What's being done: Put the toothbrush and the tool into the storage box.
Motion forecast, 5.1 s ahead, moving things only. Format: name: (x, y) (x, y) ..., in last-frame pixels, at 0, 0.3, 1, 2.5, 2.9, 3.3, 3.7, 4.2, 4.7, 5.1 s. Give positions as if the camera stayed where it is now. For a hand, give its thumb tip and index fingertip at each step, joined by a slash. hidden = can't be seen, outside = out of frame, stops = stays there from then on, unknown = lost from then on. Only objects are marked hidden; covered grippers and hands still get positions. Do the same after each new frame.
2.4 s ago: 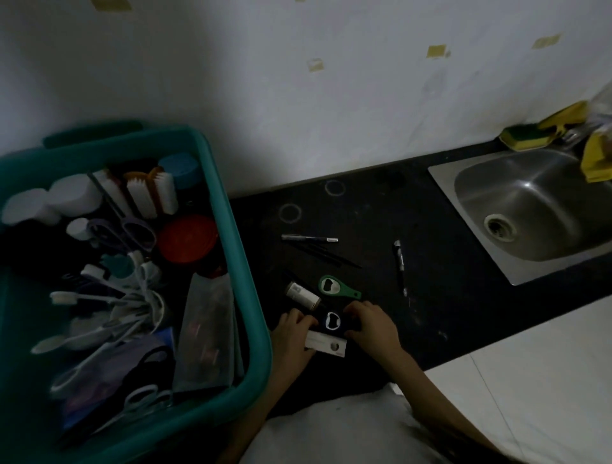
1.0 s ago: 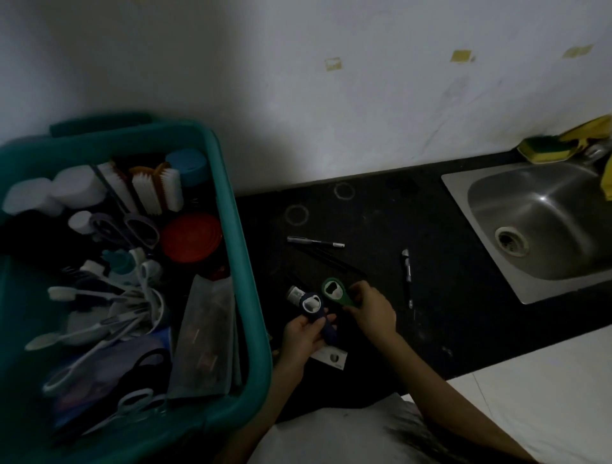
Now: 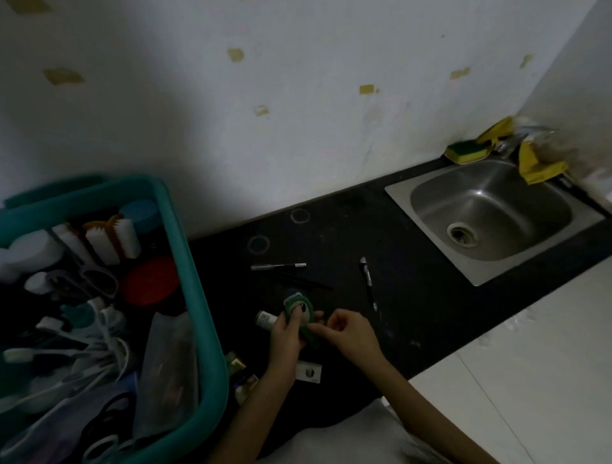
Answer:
green bottle opener: (301, 314) (322, 308) (318, 303) (102, 362) outside outside (19, 334) (41, 352) (39, 356) (38, 359)
left hand: (298, 307)/(306, 306) (322, 296)/(333, 297) (322, 302)/(331, 303) (85, 403)/(92, 385) outside outside outside/(4, 357) (28, 372)/(36, 371) (62, 367)/(59, 356) (80, 370)/(67, 358)
right hand: (307, 326)/(325, 333) (336, 289)/(331, 274) (326, 289)/(315, 275) (110, 346)/(82, 332) outside outside (2, 328)/outside (25, 335)/(25, 334) (44, 333)/(40, 342) (35, 339)/(40, 343)

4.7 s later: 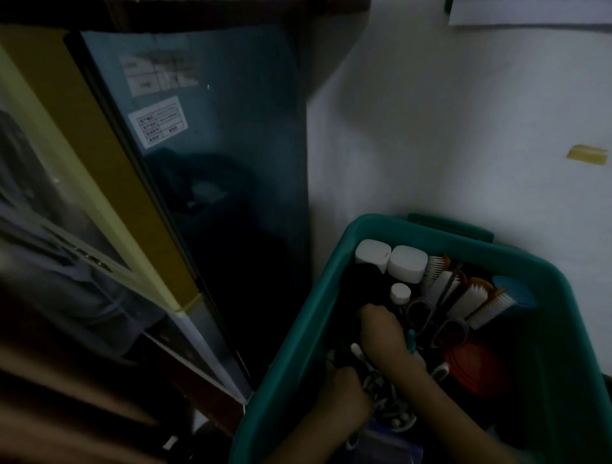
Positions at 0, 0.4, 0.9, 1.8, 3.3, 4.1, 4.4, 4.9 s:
left hand: (373, 375)/(361, 354) (380, 391)/(363, 359) (387, 398)/(359, 360) (370, 378)/(355, 380) outside outside outside outside
right hand: (366, 328)/(364, 335) (362, 329)/(359, 332) (364, 336)/(366, 340) (382, 317)/(373, 312) outside outside outside outside

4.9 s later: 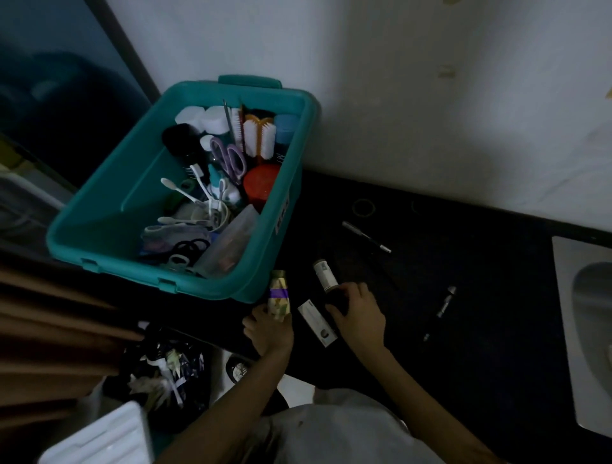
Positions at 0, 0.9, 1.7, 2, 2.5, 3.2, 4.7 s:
gold Pantene tube: (278, 298) (302, 294) (354, 275) (353, 270) (366, 254) (336, 250) (195, 149)
small bottle with white label and black cap: (327, 277) (333, 282) (379, 283) (384, 283) (399, 276) (372, 269) (219, 188)
left hand: (290, 315)/(263, 309) (290, 297)/(289, 306) (346, 237)/(350, 238) (345, 226)/(351, 226) (369, 274)/(364, 255) (342, 265)/(336, 260) (200, 149)/(205, 144)
right hand: (328, 302)/(340, 287) (335, 290)/(338, 273) (381, 252)/(365, 249) (368, 257)/(369, 242) (383, 250)/(391, 232) (385, 235)/(361, 225) (218, 157)/(219, 156)

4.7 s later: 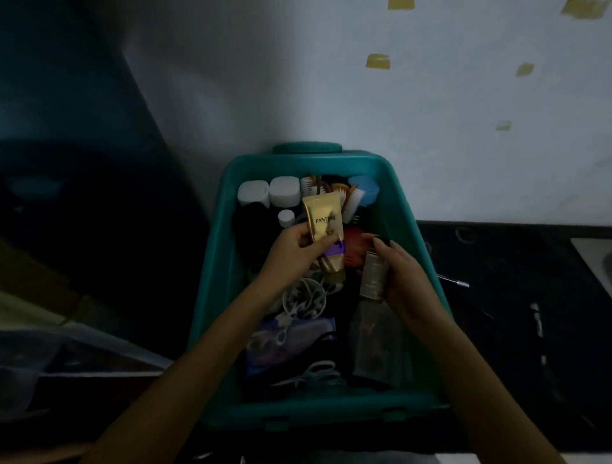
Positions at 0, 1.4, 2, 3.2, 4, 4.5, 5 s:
gold Pantene tube: (327, 235) (334, 231) (336, 234) (389, 249) (382, 276) stops
left hand: (333, 234)/(335, 228) (338, 232)/(334, 227) (340, 234)/(337, 230) (351, 264)/(346, 267) (340, 279)/(339, 259) stops
right hand: (372, 241)/(359, 238) (341, 303)/(344, 299) (331, 297)/(337, 292) (395, 232)/(404, 223) (369, 252)/(374, 248) (372, 258)/(374, 255) (380, 245)/(382, 242)

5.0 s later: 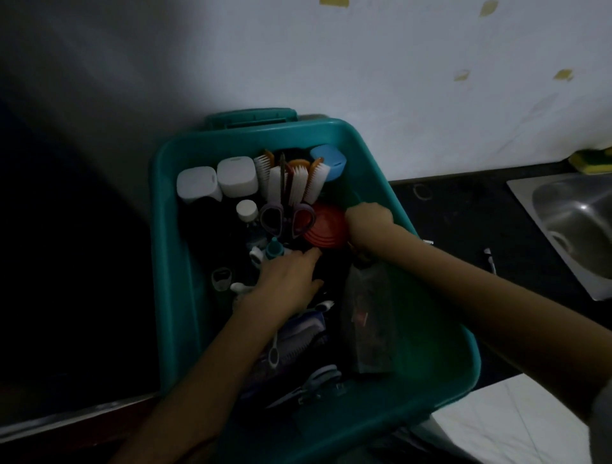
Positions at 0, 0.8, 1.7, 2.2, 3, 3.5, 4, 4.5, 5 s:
small white and green carton: hidden hidden (425, 339) (425, 339) (433, 341) (429, 350) (475, 322) (509, 316) (372, 321)
left hand: (322, 276)/(320, 249) (314, 261)/(325, 248) (444, 315)/(449, 314) (532, 347)/(543, 336) (435, 360)/(422, 322) (440, 361)/(428, 341) (492, 332)/(485, 344) (560, 345)/(524, 335) (385, 362)/(359, 340)
right hand: (357, 224)/(356, 219) (359, 231)/(353, 229) (451, 304)/(450, 292) (498, 320)/(489, 311) (444, 345)/(440, 323) (444, 352)/(440, 340) (486, 314)/(478, 315) (559, 312)/(529, 301) (410, 317)/(384, 292)

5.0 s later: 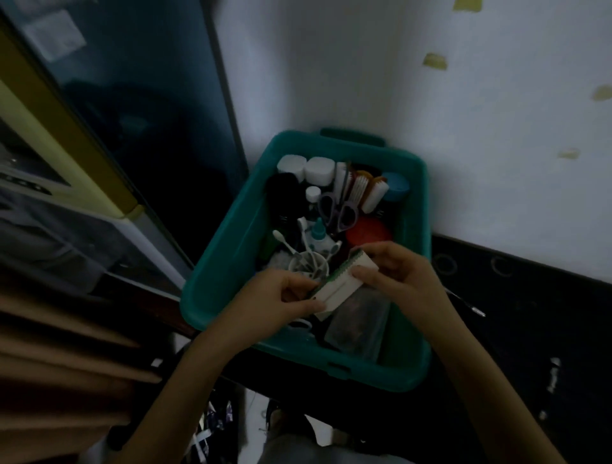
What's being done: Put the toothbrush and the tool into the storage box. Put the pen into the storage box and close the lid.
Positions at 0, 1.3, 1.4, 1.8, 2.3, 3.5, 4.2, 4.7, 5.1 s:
small white and green carton: (342, 285) (286, 242) stops
left hand: (327, 302)/(325, 290) (303, 279)/(301, 262) (301, 277)/(296, 264) (278, 298)/(279, 272) (279, 302)/(279, 282) (285, 287)/(285, 276) (476, 357)/(485, 346) (535, 451)/(537, 428) (500, 420)/(498, 404)
right hand: (356, 272)/(352, 255) (292, 228)/(310, 211) (299, 224)/(314, 206) (308, 229)/(311, 229) (305, 235)/(306, 232) (291, 213)/(293, 213) (512, 311)/(499, 303) (551, 418)/(543, 412) (548, 398)/(545, 394)

